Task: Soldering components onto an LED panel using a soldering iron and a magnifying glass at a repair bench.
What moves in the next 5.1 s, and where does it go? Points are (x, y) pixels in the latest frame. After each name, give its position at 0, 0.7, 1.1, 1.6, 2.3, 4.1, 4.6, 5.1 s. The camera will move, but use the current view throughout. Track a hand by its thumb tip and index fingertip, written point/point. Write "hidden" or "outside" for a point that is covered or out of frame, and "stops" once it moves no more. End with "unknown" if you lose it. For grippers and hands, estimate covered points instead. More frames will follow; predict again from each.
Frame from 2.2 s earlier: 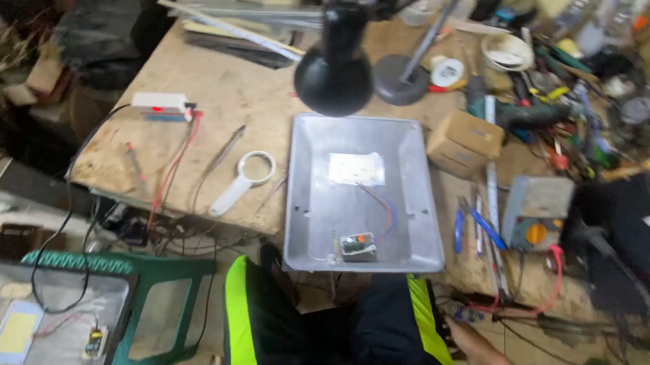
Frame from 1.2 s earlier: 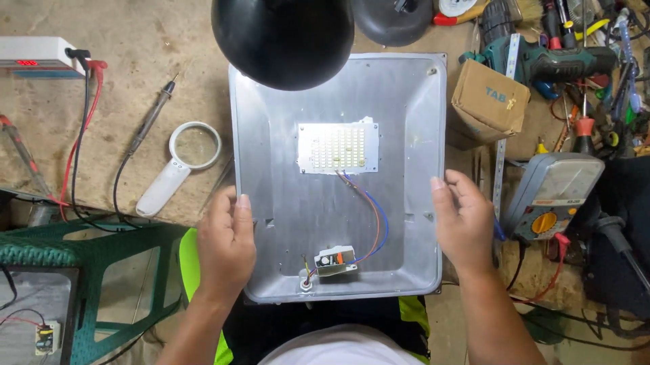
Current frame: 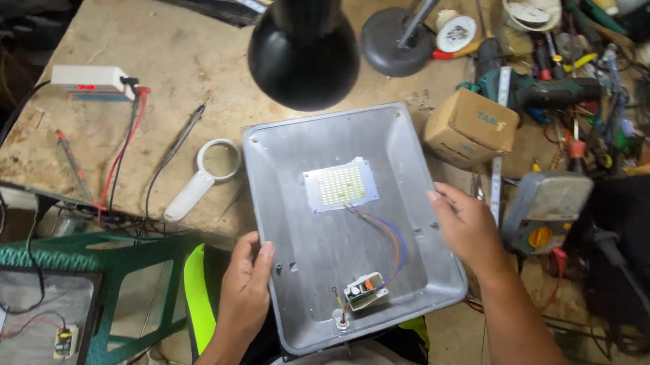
gray floodlight housing with LED panel: (351, 223) (289, 205) (332, 219) (349, 204) (361, 202) (354, 210) stops
black soldering iron: (612, 253) (612, 253) (612, 253) (612, 253) (612, 253) outside (644, 350) (642, 341)
left hand: (268, 247)/(273, 241) (233, 262)/(220, 255) (305, 289)/(295, 283) (335, 281)/(329, 289) (324, 272)/(325, 266) unknown
right hand: (433, 195)/(436, 185) (465, 241)/(449, 220) (478, 217)/(467, 199) (489, 197)/(485, 178) (588, 270)/(573, 263) outside (621, 338)/(632, 328) (649, 340)/(647, 333)

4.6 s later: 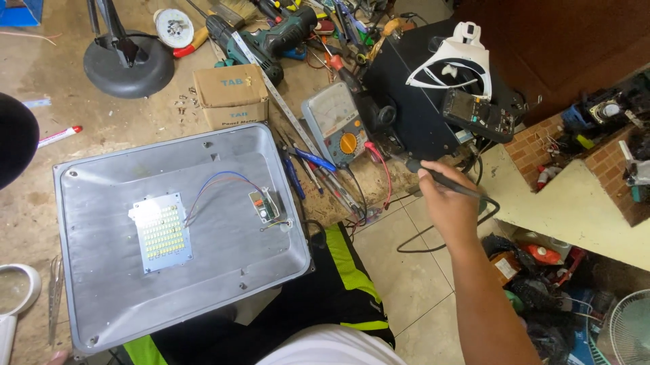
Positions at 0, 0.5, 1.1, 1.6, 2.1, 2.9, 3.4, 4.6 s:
gray floodlight housing with LED panel: (181, 233) (181, 233) (188, 228) (185, 230) (195, 223) (201, 215) stops
black soldering iron: (429, 172) (429, 166) (287, 228) (285, 224) (288, 227) (225, 248) (222, 270) (195, 294)
white magnifying glass: (8, 312) (8, 312) (8, 312) (8, 312) (8, 312) outside (109, 300) (117, 294)
right hand: (419, 175)/(420, 163) (433, 163)/(433, 159) (289, 258)/(287, 237) (286, 253)/(286, 232) (293, 250)/(295, 232) (239, 261)/(240, 239) (228, 279)/(232, 260) (201, 298)/(197, 286)

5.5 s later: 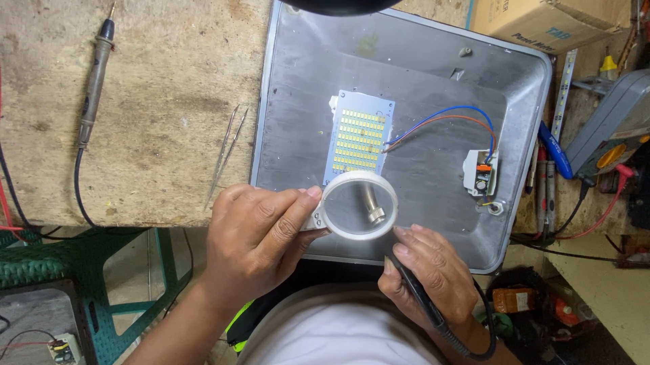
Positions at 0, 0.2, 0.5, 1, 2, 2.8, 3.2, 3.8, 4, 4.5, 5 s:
black soldering iron: (399, 264) (400, 264) (401, 265) (410, 258) (433, 266) (429, 260) (415, 273) (456, 239) (449, 239) (415, 255) (407, 263)
white magnifying glass: (322, 212) (322, 213) (322, 213) (143, 152) (148, 140) stops
thin solder wire: hidden hidden hidden hidden (179, 305) hidden hidden (375, 247) (334, 206) (326, 175) (326, 173)
left hand: (319, 229)/(316, 195) (319, 228)/(316, 195) (320, 229)/(316, 196) (152, 158)/(114, 143) (170, 314)/(194, 299) (316, 283)/(323, 285) (365, 280)/(355, 273) (363, 269)/(363, 259) (332, 229)/(328, 224) (317, 186)/(311, 189) (320, 183)/(315, 188)
right hand: (393, 263)/(399, 248) (393, 266)/(401, 249) (393, 265)/(400, 248) (409, 266)/(418, 254) (428, 270)/(435, 258) (422, 270)/(435, 254) (382, 310)/(404, 302) (402, 265)/(431, 262) (435, 262)/(458, 226) (407, 255)/(417, 248) (400, 253)/(402, 249)

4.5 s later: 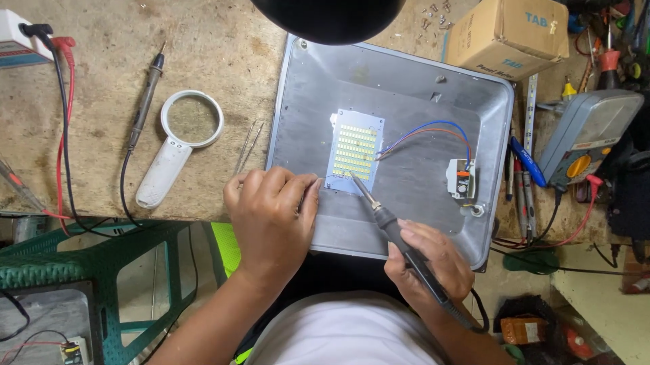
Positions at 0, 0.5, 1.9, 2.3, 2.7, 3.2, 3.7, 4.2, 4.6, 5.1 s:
black soldering iron: (401, 241) (394, 246) (392, 247) (392, 247) (395, 248) (396, 245) (393, 249) (390, 248) stops
thin solder wire: (325, 177) (325, 175) (327, 176) (328, 177) (269, 189) (269, 189) (269, 189) (269, 189) (269, 189) hidden
metal tweezers: (247, 152) (247, 152) (247, 152) (247, 152) (247, 152) (247, 152) (239, 156) (235, 158) (236, 159) (289, 172)
left hand: (316, 181)/(312, 183) (319, 178)/(315, 182) (321, 181)/(318, 181) (318, 180)/(316, 180) (199, 165)/(195, 165) (203, 152)/(175, 149) (232, 165)/(227, 157) (235, 165)/(224, 156) (235, 166)/(223, 156) (260, 187)/(275, 167)
right hand: (394, 243)/(402, 234) (388, 240)/(389, 234) (383, 240)/(385, 234) (384, 241)/(386, 235) (392, 241)/(391, 237) (394, 243)/(394, 238) (388, 243)/(388, 236) (383, 242)/(385, 236) (377, 243)/(382, 236) (377, 245)/(382, 237)

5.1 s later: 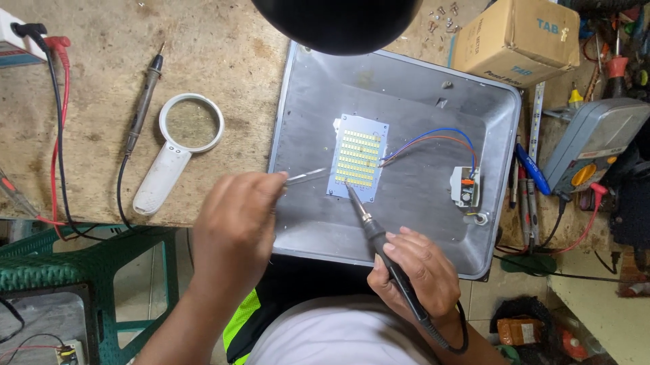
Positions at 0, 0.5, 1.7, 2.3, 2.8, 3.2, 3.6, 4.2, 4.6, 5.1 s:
black soldering iron: (389, 259) (390, 259) (389, 259) (396, 244) (392, 244) (393, 244) (390, 250) (387, 257) (390, 255) (424, 245)
metal tweezers: (291, 179) (316, 179) (313, 179) (308, 179) stops
left hand: (262, 195)/(277, 175) (287, 187)/(310, 177) (281, 183)/(310, 175) (278, 186)/(307, 175) (272, 192)/(306, 174) stops
right hand: (380, 256)/(387, 248) (381, 255)/(387, 246) (377, 255)/(386, 246) (392, 247)/(397, 236) (387, 245)/(392, 235) (386, 245)/(392, 236) (381, 253)/(390, 242) (378, 253)/(384, 245) (382, 252)/(387, 244) (409, 240)/(416, 231)

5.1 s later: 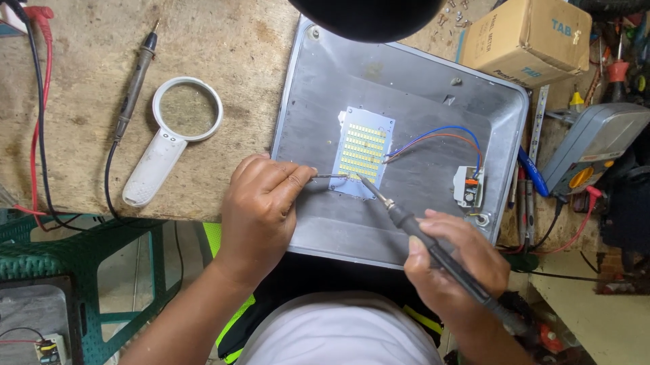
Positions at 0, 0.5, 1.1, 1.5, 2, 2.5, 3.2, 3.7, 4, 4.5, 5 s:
black soldering iron: (432, 246) (434, 221) (430, 218) (428, 216) (432, 211) (433, 209) (432, 210) (428, 211) (409, 259) (395, 254) (394, 254)
right hand: (417, 241)/(423, 232) (413, 219)/(420, 205) (411, 214)/(417, 203) (411, 212)/(417, 202) (413, 209)/(417, 197) (414, 206)/(418, 195) (413, 206)/(417, 196) (413, 210)/(419, 200) (397, 250)/(404, 240) (383, 250)/(391, 237) (387, 245)/(390, 236)

